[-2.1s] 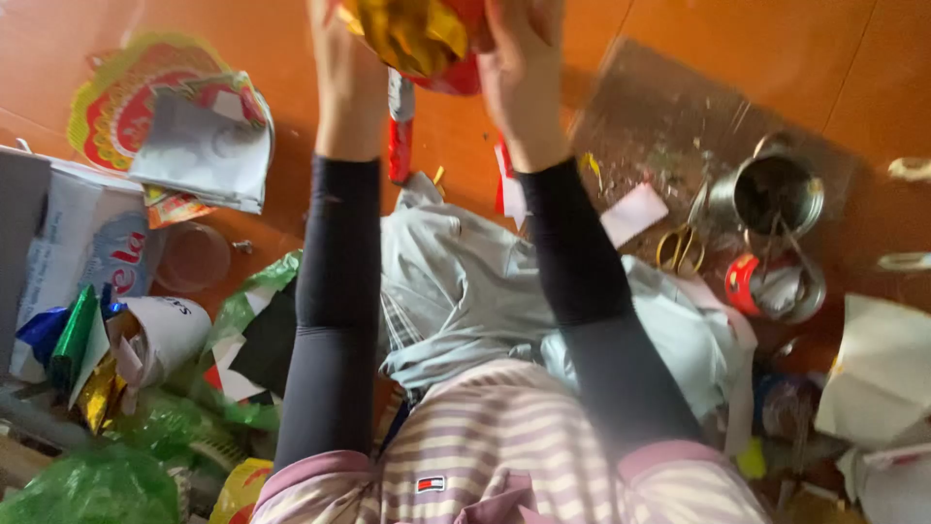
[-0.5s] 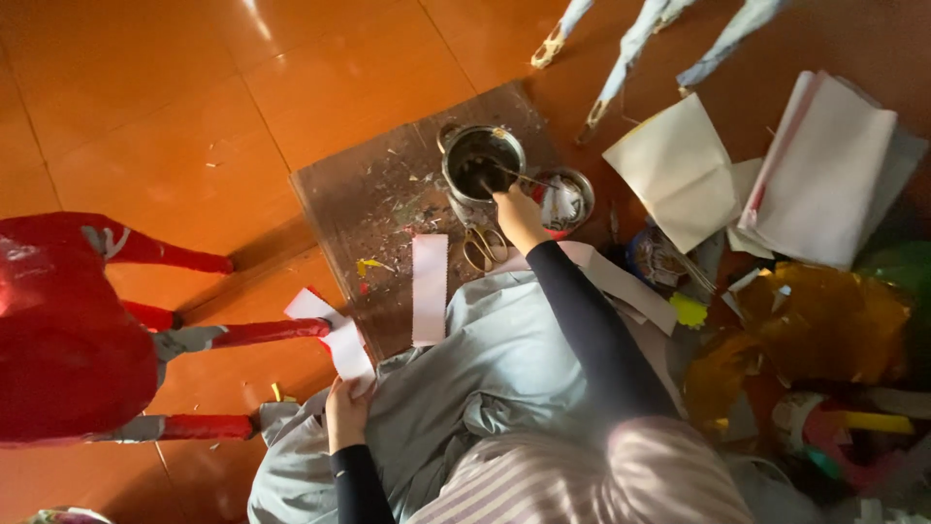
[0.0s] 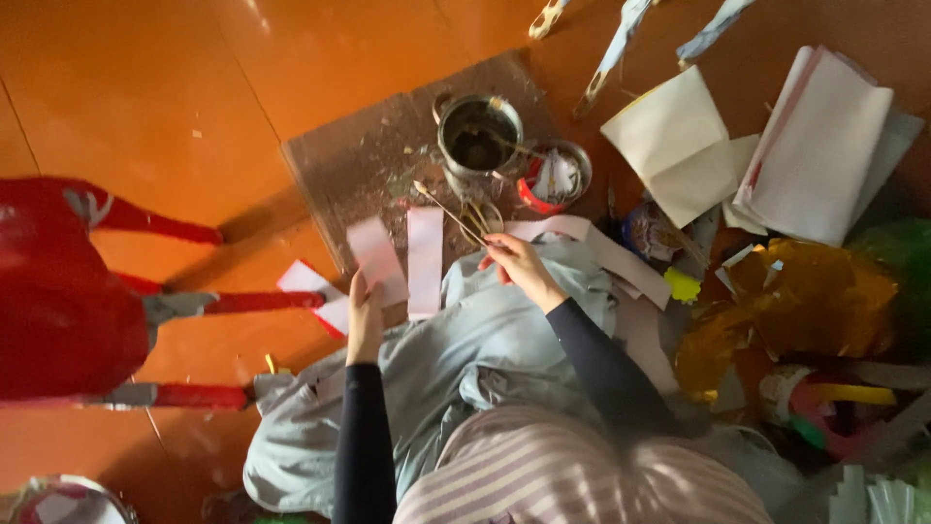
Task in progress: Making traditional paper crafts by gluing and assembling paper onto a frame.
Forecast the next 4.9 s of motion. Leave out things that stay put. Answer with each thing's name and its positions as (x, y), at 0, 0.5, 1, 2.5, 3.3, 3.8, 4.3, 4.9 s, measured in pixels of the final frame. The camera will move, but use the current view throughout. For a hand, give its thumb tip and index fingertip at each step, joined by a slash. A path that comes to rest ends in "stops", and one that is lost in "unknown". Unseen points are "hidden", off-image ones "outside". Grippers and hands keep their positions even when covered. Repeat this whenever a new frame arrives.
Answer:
red paper horse figure: (65, 291) (65, 291) (65, 291) (65, 291) (65, 291) (84, 299) stops
short red-and-white paper strip: (375, 259) (401, 285) (402, 289) (391, 295) (228, 491) outside outside hidden
thin wooden glue stick: (454, 215) (398, 281) (401, 315) (500, 161) hidden hidden hidden hidden
left hand: (379, 282)/(375, 263) (406, 310)/(404, 293) (406, 316)/(403, 299) (384, 311)/(385, 292) (231, 515)/(196, 509) outside outside outside
right hand: (491, 248)/(482, 239) (454, 287)/(440, 279) (459, 322)/(446, 314) (515, 168)/(509, 156) (261, 416)/(247, 424) outside outside outside

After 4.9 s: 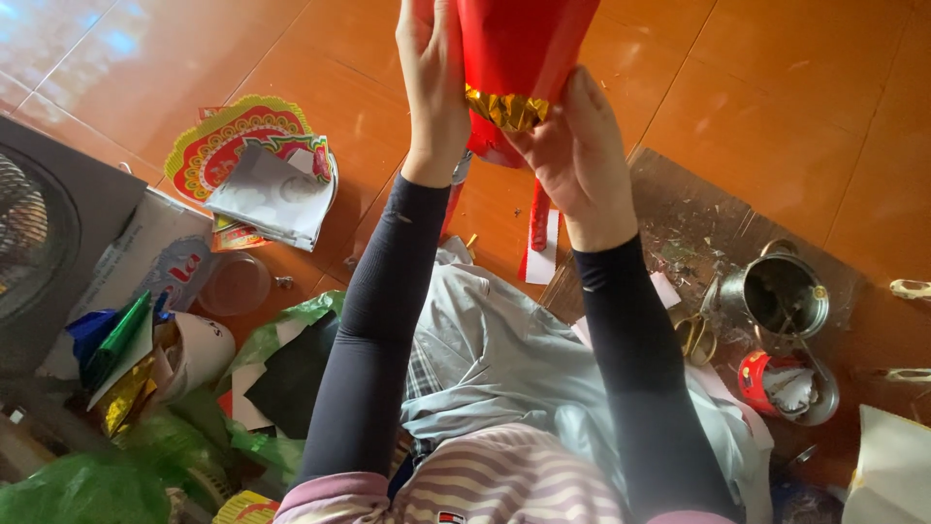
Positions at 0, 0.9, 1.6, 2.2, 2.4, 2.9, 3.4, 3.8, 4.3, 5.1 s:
red paper horse figure: (512, 80) (513, 91) (509, 117) (497, 115) (483, 107) (560, 112) (605, 149) (597, 165) (546, 114) (547, 141)
left hand: outside (418, 34)/(450, 1) unknown
right hand: (579, 75)/(546, 54) (597, 84)/(610, 35) (580, 121)/(596, 86) (650, 359)/(639, 349) (634, 361)/(623, 353) (664, 277)/(717, 249) (758, 326)/(812, 278) (712, 278)/(732, 269) (647, 297)/(682, 279) (589, 275)/(600, 256)

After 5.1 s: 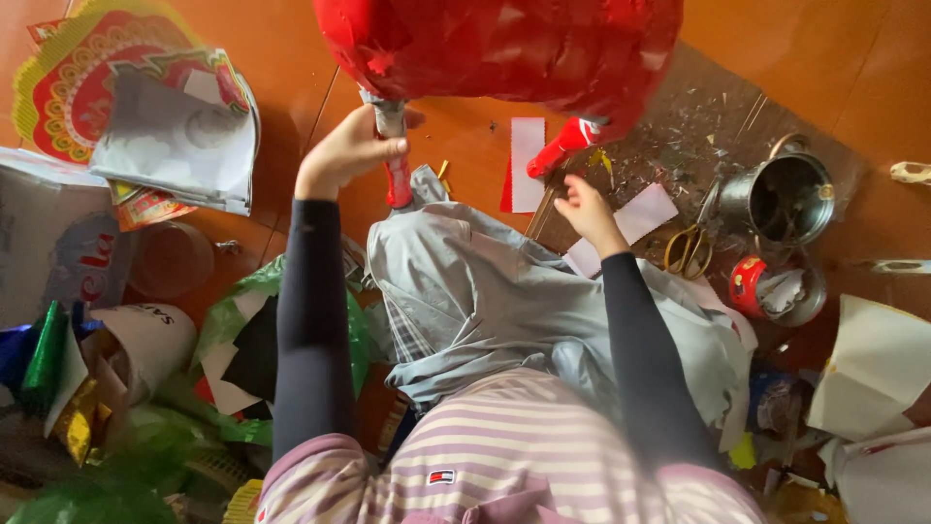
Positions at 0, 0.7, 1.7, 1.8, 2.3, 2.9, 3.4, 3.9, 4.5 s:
red paper horse figure: (495, 44) (495, 31) (489, 79) (477, 74) (505, 24) (514, 21) outside (516, 0) (527, 1)
left hand: (411, 151)/(425, 126) (418, 153)/(412, 134) (422, 160)/(421, 149) (419, 160)/(418, 150) (416, 161)/(395, 132) (411, 161)/(396, 136) (365, 111)/(345, 87) (475, 89)/(475, 58) (548, 66)/(555, 98)
right hand: (555, 200)/(566, 177) (568, 151)/(568, 137) (579, 69)/(583, 63) (574, 89)/(580, 82) (543, 153)/(552, 134) (542, 151)/(552, 134) (549, 155)/(554, 125) (559, 141)/(552, 123) (571, 136)/(555, 129)

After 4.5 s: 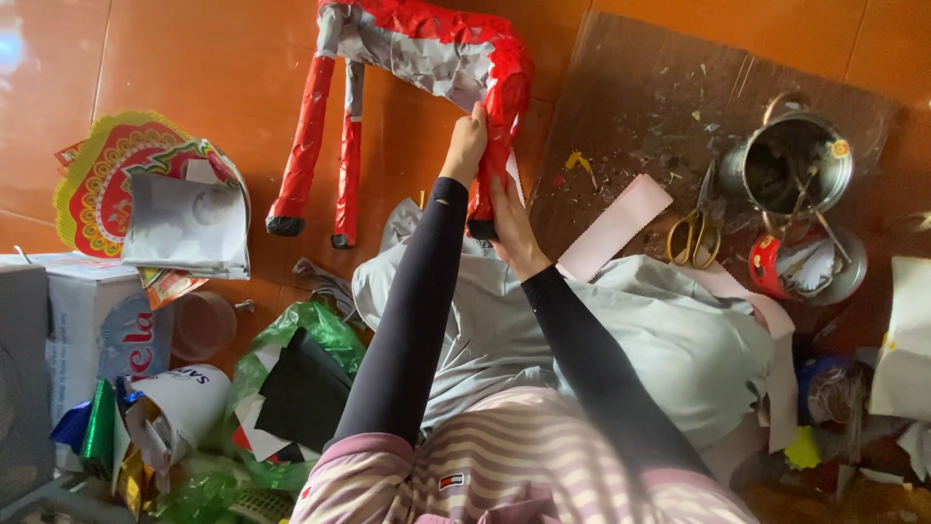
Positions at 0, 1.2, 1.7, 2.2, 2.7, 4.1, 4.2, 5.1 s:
crumpled grey rag: (323, 284) (323, 284) (323, 284) (300, 303) (264, 288) (304, 282) (336, 276) (418, 236)
left hand: (477, 101)/(495, 129) (323, 322)/(321, 319) (278, 385)/(269, 381) (327, 347)/(309, 323) (229, 331)/(217, 320) (281, 317)/(268, 306) (322, 308)/(311, 293) (526, 278)/(566, 284)
right hand: (498, 175)/(486, 167) (456, 394)/(432, 395) (470, 386)/(448, 392) (466, 381)/(445, 391) (474, 367)/(456, 382) (441, 369)/(424, 359) (424, 364)/(411, 322) (562, 264)/(586, 240)

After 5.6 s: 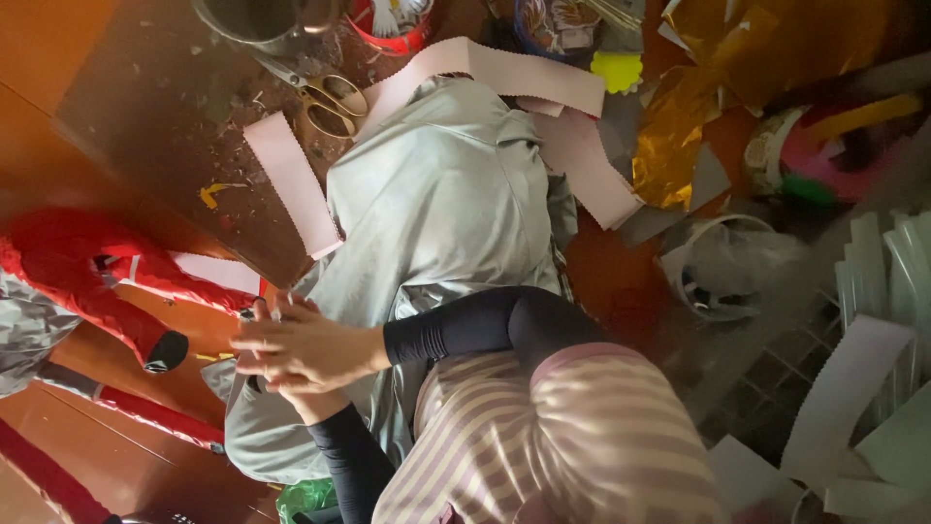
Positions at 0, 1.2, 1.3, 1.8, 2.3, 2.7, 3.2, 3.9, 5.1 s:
red paper horse figure: (36, 298) (50, 331) (56, 345) (130, 354) (172, 332) (167, 337) (159, 349) (129, 362) (257, 336)
crumpled grey rag: (255, 349) hidden hidden hidden (206, 443) (264, 308) (249, 286) hidden hidden
left hand: (268, 364)/(262, 320) (249, 466)/(266, 475) (255, 464)/(270, 474) (304, 496)/(278, 506) (241, 437)/(191, 425) (285, 302)/(257, 292) (282, 282)/(275, 283) (242, 305)/(174, 298) outside
right hand: (271, 370)/(237, 348) (210, 383)/(117, 391) (195, 420)/(112, 437) (222, 342)/(192, 301) (267, 286)/(244, 252) (263, 285)/(241, 248) (256, 297)/(233, 256) (266, 298)/(234, 256) (273, 161)/(255, 139)

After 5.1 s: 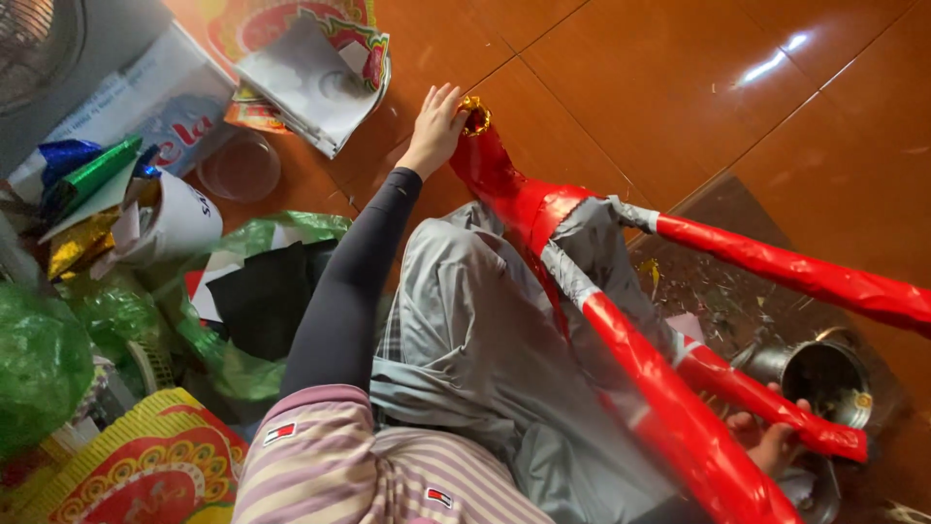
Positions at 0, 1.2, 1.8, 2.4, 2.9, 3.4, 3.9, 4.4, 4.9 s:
red paper horse figure: (596, 277) (615, 276) (612, 281) (614, 283) (606, 185) (592, 73) (607, 42) stops
short red-and-white paper strip: hidden hidden hidden hidden hidden (618, 229) (614, 237) (611, 279) (612, 317)
left hand: (463, 113)/(456, 87) (486, 94)/(489, 95) (472, 102)/(472, 94) (515, 271)/(549, 224) (528, 219)/(546, 180) (501, 222)/(503, 212) (526, 229)/(529, 226) (602, 275)/(601, 277) (600, 317)/(611, 312)
right hand: (796, 445)/(809, 426) (798, 431)/(810, 410) (797, 437)/(808, 414) (793, 430)/(814, 408) (773, 356)/(803, 335) (575, 208)/(618, 169) (591, 276)/(596, 268) (608, 308)/(614, 295) (835, 490)/(829, 492)

